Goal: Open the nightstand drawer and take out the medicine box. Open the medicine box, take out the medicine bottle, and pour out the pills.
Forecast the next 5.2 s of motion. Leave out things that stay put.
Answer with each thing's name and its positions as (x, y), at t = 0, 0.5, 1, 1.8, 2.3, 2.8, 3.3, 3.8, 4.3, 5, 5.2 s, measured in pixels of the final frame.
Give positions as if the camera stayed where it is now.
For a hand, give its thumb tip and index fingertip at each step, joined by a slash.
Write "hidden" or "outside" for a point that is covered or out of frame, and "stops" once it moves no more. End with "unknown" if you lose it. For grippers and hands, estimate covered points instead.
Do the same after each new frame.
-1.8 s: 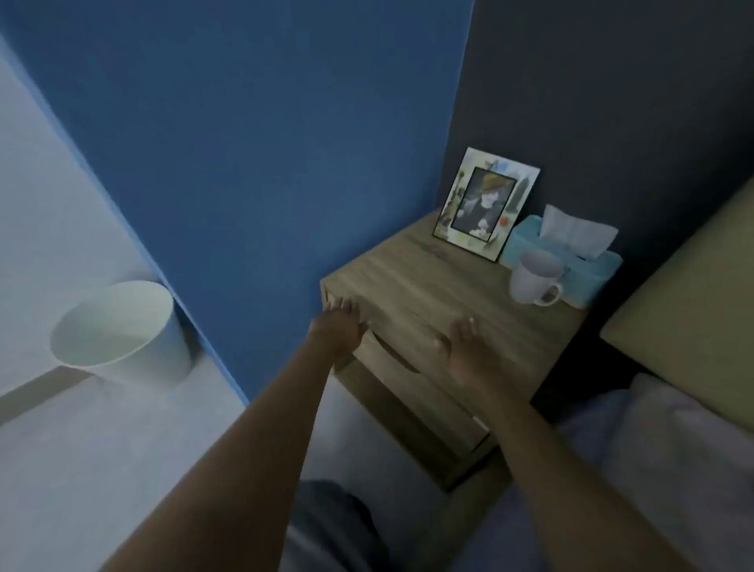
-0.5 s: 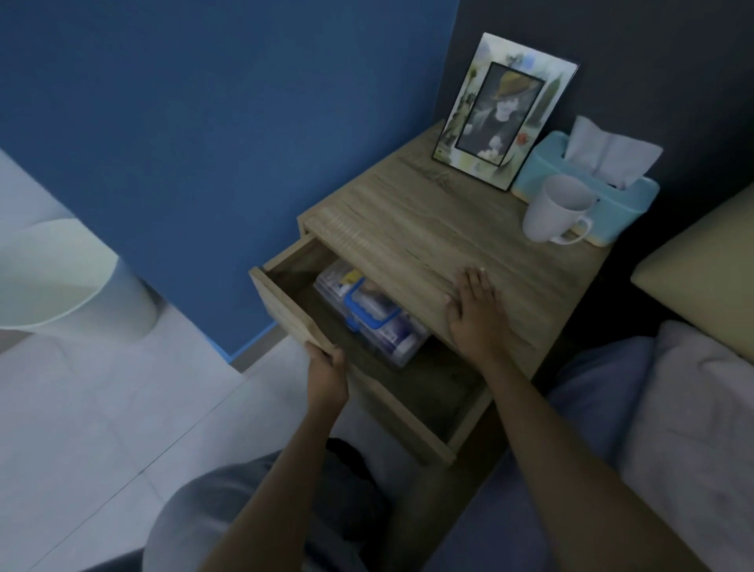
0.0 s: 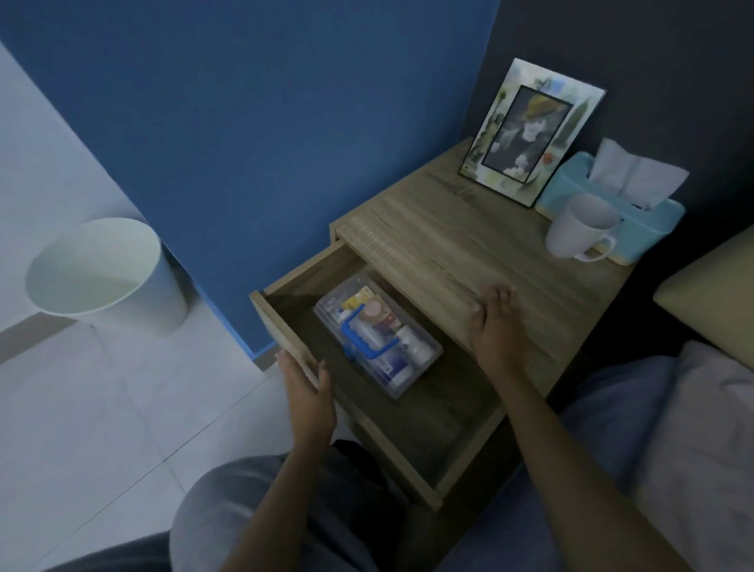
wooden nightstand drawer: (365, 372) (392, 350) stops
clear medicine box with blue handle: (377, 334) (377, 326) (362, 324) (448, 212) (467, 208) (461, 214) (455, 219) (464, 212) stops
small round pink lid: (372, 309) (372, 309) (372, 309) (372, 309) (372, 309) (372, 309) (372, 309) (372, 309) (372, 309) (406, 238) (416, 218)
left hand: (323, 359)/(298, 341) (353, 290)/(339, 288) (328, 274)/(320, 300) (400, 192)/(393, 221) (410, 203)/(395, 208) (460, 223)/(464, 260) (442, 263)/(448, 269) (394, 213)/(390, 215) (400, 203)/(389, 204) (441, 195)/(427, 183) (438, 200)/(428, 188)
right hand: (480, 304)/(495, 285) (405, 352)/(431, 352) (397, 350)/(405, 347) (494, 205)/(481, 229) (509, 202)/(500, 219) (506, 206)/(493, 220) (512, 203)/(501, 216) (568, 181)/(532, 181) (541, 141)/(529, 151) (537, 228)/(501, 235) (538, 226)/(499, 239)

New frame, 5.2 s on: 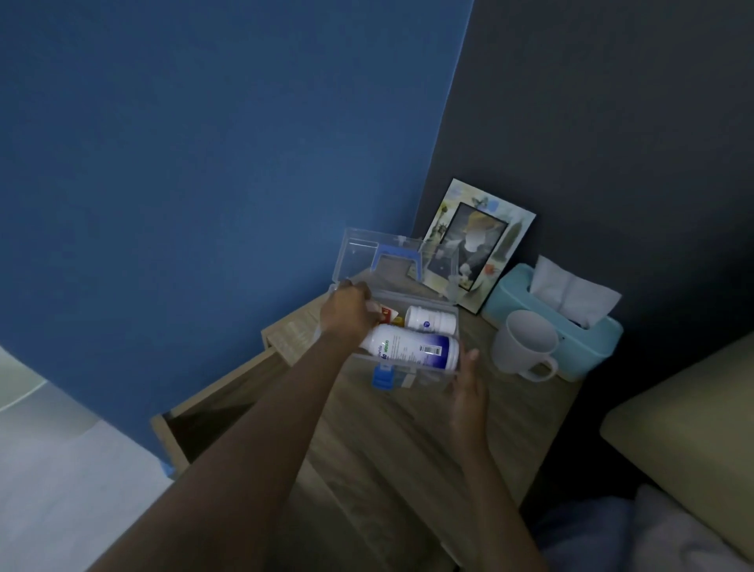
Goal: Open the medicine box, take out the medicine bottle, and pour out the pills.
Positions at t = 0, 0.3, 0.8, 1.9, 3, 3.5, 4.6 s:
small round pink lid: (370, 300) (370, 297) (420, 435) (434, 438) (426, 431) (425, 449) (425, 454)
small clear pill jar: hidden (371, 307) (423, 447) (436, 447) (430, 442) (437, 442) (463, 463)
left hand: (375, 311)/(366, 297) (375, 300)/(372, 291) (421, 435)/(428, 426) (436, 431)/(434, 439) (429, 421)/(430, 427) (432, 427)/(430, 442) (429, 472)/(421, 438)
right hand: (470, 355)/(434, 359) (469, 355)/(440, 358) (430, 437)/(428, 412) (444, 442)/(441, 420) (433, 443)/(435, 413) (431, 459)/(436, 430) (452, 475)/(459, 448)

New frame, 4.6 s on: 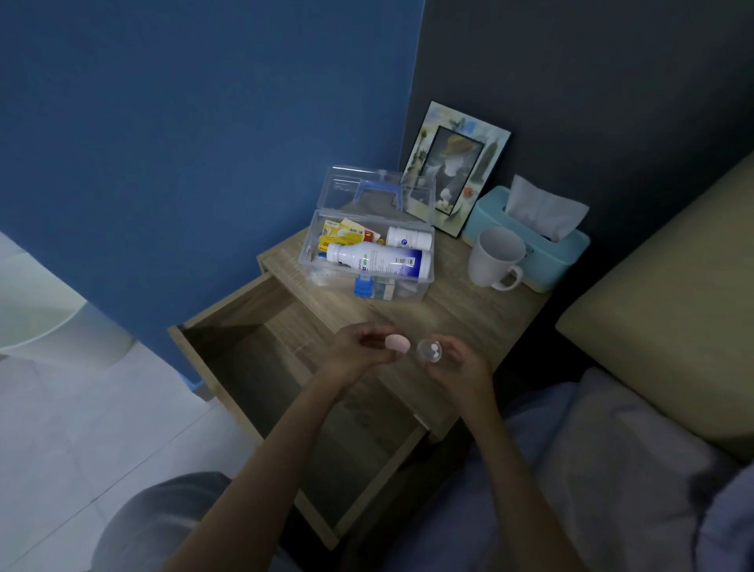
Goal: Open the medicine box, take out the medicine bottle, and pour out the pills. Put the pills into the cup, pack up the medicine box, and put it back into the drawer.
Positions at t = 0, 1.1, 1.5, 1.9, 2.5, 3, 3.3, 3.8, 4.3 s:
white mug: (496, 257) (496, 257) (495, 255) (484, 282) (471, 317) (460, 310) stops
left hand: (398, 355)/(394, 333) (376, 336)/(372, 304) (376, 335)/(372, 306) (376, 334)/(372, 305) (377, 333)/(371, 303) (304, 241)/(297, 231) (311, 244)/(307, 235) (292, 231)/(325, 234) (317, 237)/(318, 236)
right hand: (420, 360)/(427, 338) (509, 273)/(521, 267) (519, 265)/(513, 272) (513, 295)/(497, 303) (503, 335)/(490, 343) (443, 194)/(433, 199) (428, 189)/(424, 205) (445, 214)/(423, 218) (407, 249)/(424, 243)

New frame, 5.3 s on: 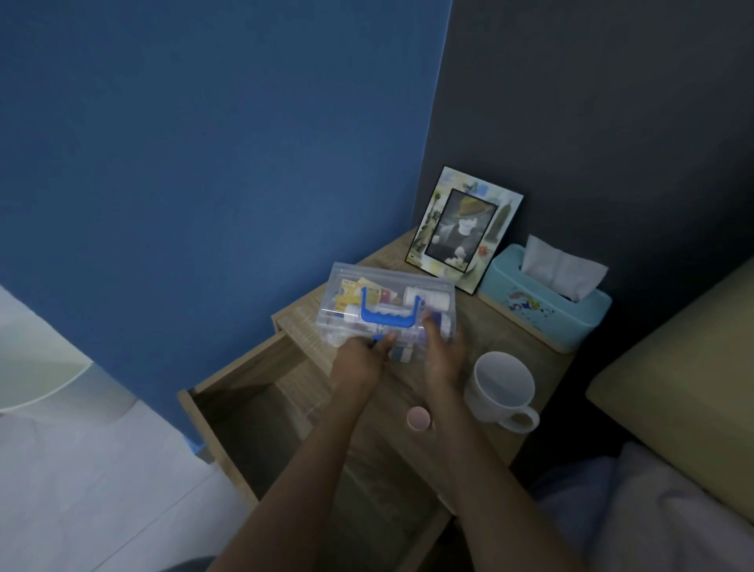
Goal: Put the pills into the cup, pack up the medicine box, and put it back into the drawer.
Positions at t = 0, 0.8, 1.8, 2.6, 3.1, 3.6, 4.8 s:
clear medicine box with blue handle: (386, 313) (387, 311) (386, 317) (302, 425) (303, 440) (306, 443) (321, 408)
left hand: (392, 329)/(388, 355) (384, 334)/(384, 359) (345, 285)/(342, 298) (272, 366)/(269, 370) (268, 400)/(270, 392) (274, 397)/(277, 388) (266, 378)/(268, 371)
right hand: (428, 313)/(437, 312) (427, 315)/(435, 314) (433, 297)/(423, 316) (339, 459)/(345, 459) (334, 466)/(342, 469) (337, 466)/(348, 467) (329, 390)/(358, 356)

